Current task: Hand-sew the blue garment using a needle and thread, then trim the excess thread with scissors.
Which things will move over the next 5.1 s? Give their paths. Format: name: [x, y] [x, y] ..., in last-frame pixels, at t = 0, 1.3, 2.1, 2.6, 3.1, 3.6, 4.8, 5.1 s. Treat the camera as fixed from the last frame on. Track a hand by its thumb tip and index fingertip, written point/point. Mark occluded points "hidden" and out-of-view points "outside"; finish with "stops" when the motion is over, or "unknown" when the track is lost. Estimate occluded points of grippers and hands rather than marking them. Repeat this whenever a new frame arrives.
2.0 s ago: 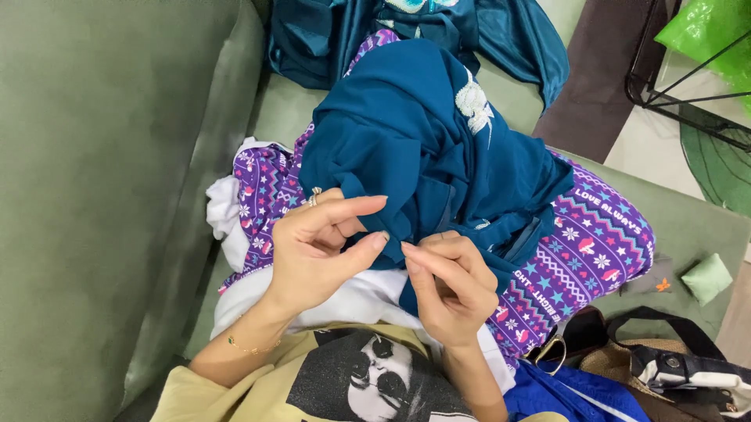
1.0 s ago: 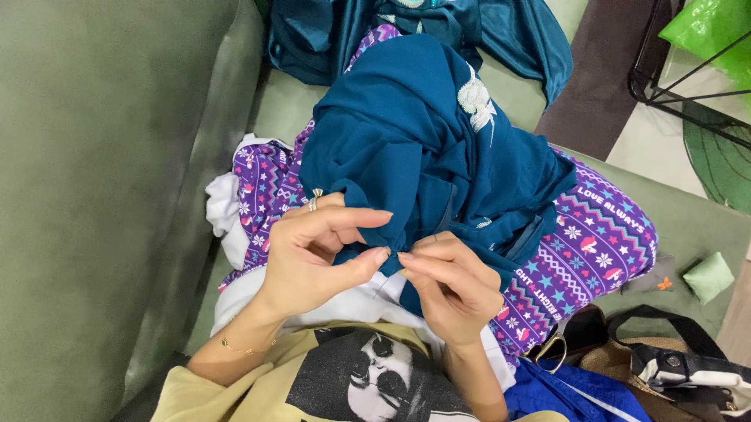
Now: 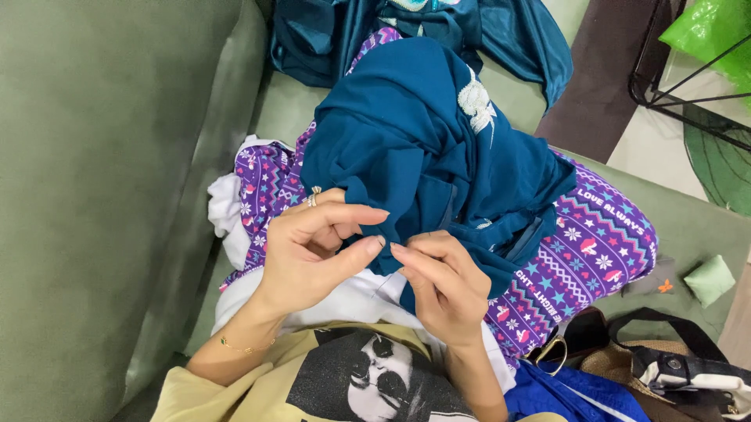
teal-blue garment with white appliqué: [426, 157] [429, 157] [425, 163] [420, 172] [414, 173] [420, 176] stops
sewing needle with thread: [390, 244] [395, 255] [403, 249] [481, 206] [471, 205] [699, 71] [739, 137] hidden
left hand: [379, 243]/[381, 213] [383, 257]/[389, 219] [396, 246]/[403, 218] [392, 245]/[399, 207] [379, 234]/[379, 224] [371, 249]/[365, 244] [317, 185]/[310, 187] [369, 209]/[354, 200]
right hand: [408, 253]/[396, 249] [402, 258]/[403, 261] [414, 234]/[424, 239] [509, 179]/[505, 204] [568, 150]/[552, 163] outside/[734, 92] outside [619, 211]/[579, 213]

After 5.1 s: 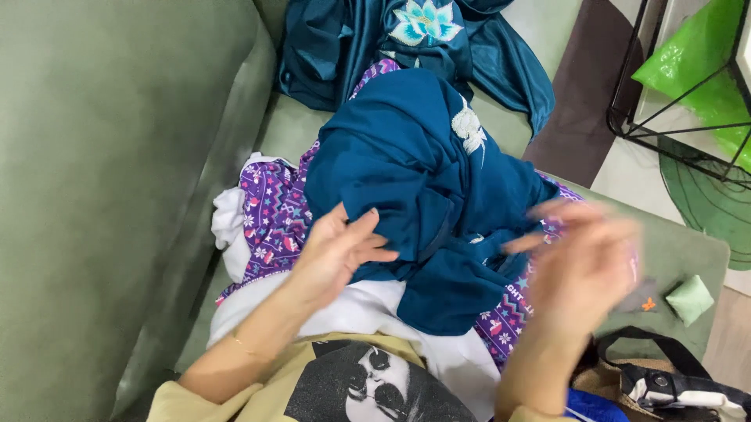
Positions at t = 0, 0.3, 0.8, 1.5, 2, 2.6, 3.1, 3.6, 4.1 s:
teal-blue garment with white appliqué: [422, 186] [418, 184] [413, 176] [410, 175] [409, 170] [411, 166] [410, 164] [405, 168] [405, 168]
sewing needle with thread: hidden hidden hidden [411, 229] [398, 193] [379, 195] [397, 191] [401, 164] [405, 135]
left hand: [374, 216]/[358, 209] [383, 230]/[382, 241] [362, 198]/[370, 197] [369, 227]/[353, 174] [362, 258]/[392, 171] [360, 265]/[403, 172] [364, 270]/[414, 171] [356, 267]/[411, 179] [355, 266]/[411, 190]
right hand: [599, 217]/[564, 218] [388, 251]/[389, 270] [431, 252]/[430, 258] [414, 227]/[425, 213] [416, 186]/[400, 187] [408, 199]/[394, 198] [399, 195]/[403, 198] [413, 179]/[402, 147] [412, 201]/[397, 156]

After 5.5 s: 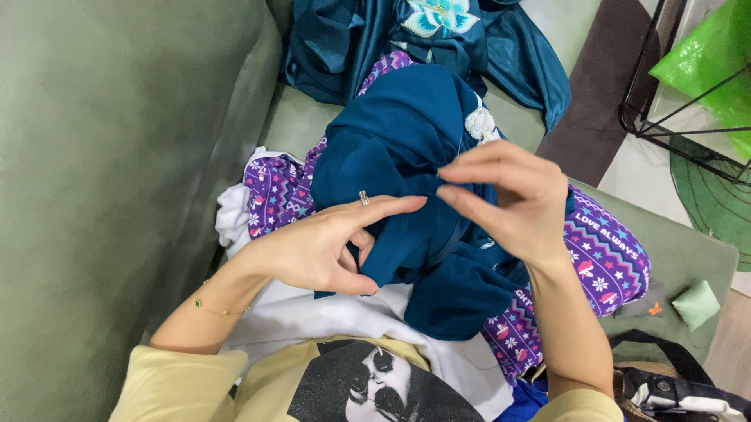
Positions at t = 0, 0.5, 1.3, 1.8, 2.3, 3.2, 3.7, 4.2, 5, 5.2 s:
sewing needle with thread: [458, 150] [417, 244] [415, 266] hidden hidden [410, 214] [399, 207] hidden hidden hidden
left hand: [372, 289]/[424, 200] [409, 241]/[374, 145] [394, 244]/[377, 217] [378, 261]/[375, 199] [365, 277]/[414, 175] [371, 280]/[435, 191] [373, 276]/[438, 188] [377, 275]/[448, 200] [373, 284]/[455, 213] [376, 281]/[450, 209]
right hand: [440, 190]/[443, 177] [388, 262]/[419, 249] [427, 262]/[431, 259] [517, 407]/[497, 406] [458, 305]/[465, 296] [423, 225]/[413, 219] [427, 226]/[418, 219] [438, 211]/[408, 156] [421, 236]/[434, 230] [419, 234]/[418, 229]

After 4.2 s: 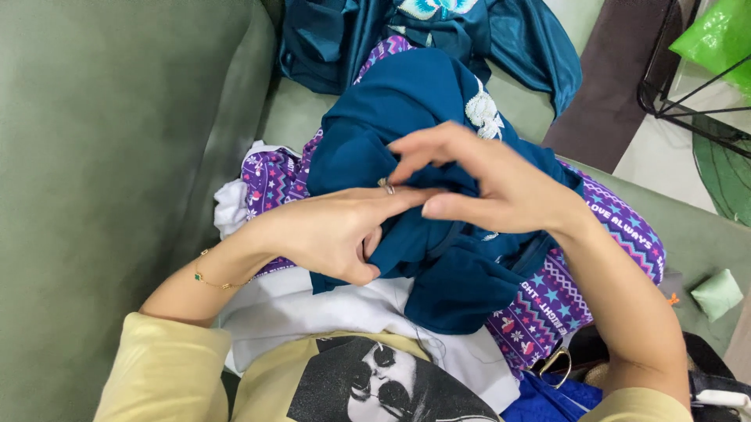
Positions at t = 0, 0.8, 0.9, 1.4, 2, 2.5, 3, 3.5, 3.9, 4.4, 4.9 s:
left hand: [371, 274]/[445, 194] [367, 283]/[451, 208] [370, 280]/[447, 203] [381, 274]/[427, 248] [390, 258]/[431, 213] [397, 237]/[392, 176] [395, 235]/[387, 177] [397, 246]/[383, 182] [400, 253]/[387, 186] [401, 253]/[384, 195] [400, 255]/[385, 204]
right hand: [430, 207]/[398, 150] [416, 233]/[430, 226] [414, 230]/[413, 226] [435, 228]/[451, 223] [434, 208]/[431, 176] unknown

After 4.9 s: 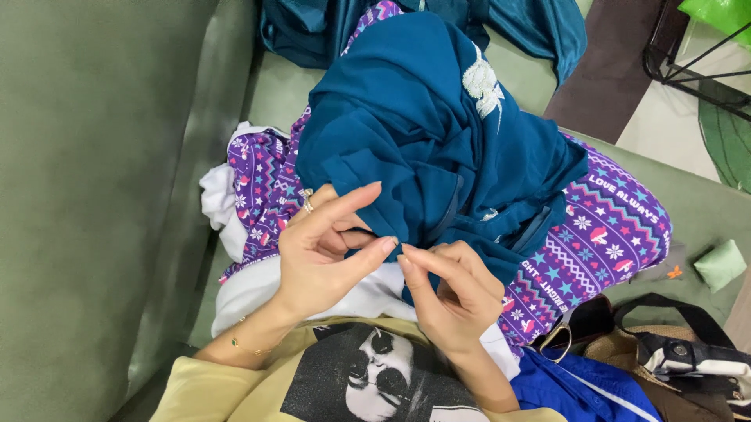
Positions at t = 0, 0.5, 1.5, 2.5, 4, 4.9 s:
sewing needle with thread: [399, 244] [398, 245] [396, 246] [387, 245] [384, 243] [381, 241]
left hand: [392, 242]/[374, 188] [390, 248]/[375, 188] [387, 249]/[372, 200] [383, 246]/[372, 197] [379, 252]/[372, 199] [372, 237]/[367, 197]
right hand: [406, 254]/[412, 248] [412, 249]/[409, 249] [406, 254]/[405, 250] [402, 253]/[393, 251] stops

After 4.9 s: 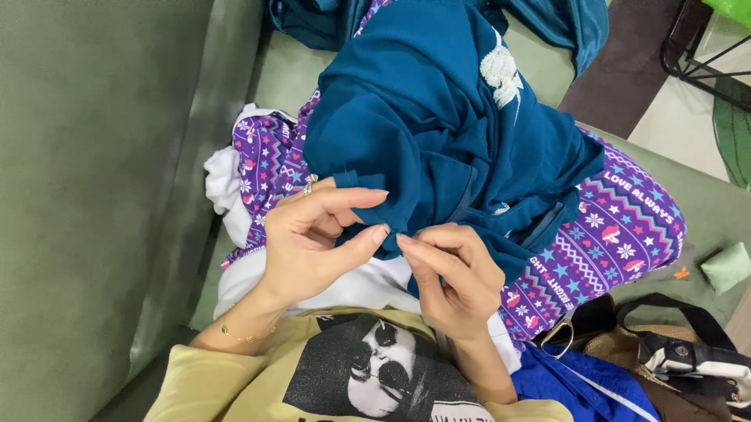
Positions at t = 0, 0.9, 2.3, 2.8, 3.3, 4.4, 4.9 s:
teal-blue garment with white appliqué: [442, 132] [441, 133] [440, 135] [444, 136] [438, 145] [434, 153] [432, 155]
sewing needle with thread: [394, 234] [397, 247] [392, 244] [407, 232] [484, 187] hidden hidden
left hand: [385, 230]/[382, 189] [385, 246]/[385, 197] [384, 244]/[390, 200] [404, 236]/[412, 204] [398, 242]/[406, 185] [376, 263]/[421, 164] [351, 251]/[417, 169]
right hand: [412, 241]/[402, 242] [407, 240]/[404, 248] [410, 236]/[398, 247] [409, 218]/[426, 231] [508, 166]/[509, 193] outside unknown

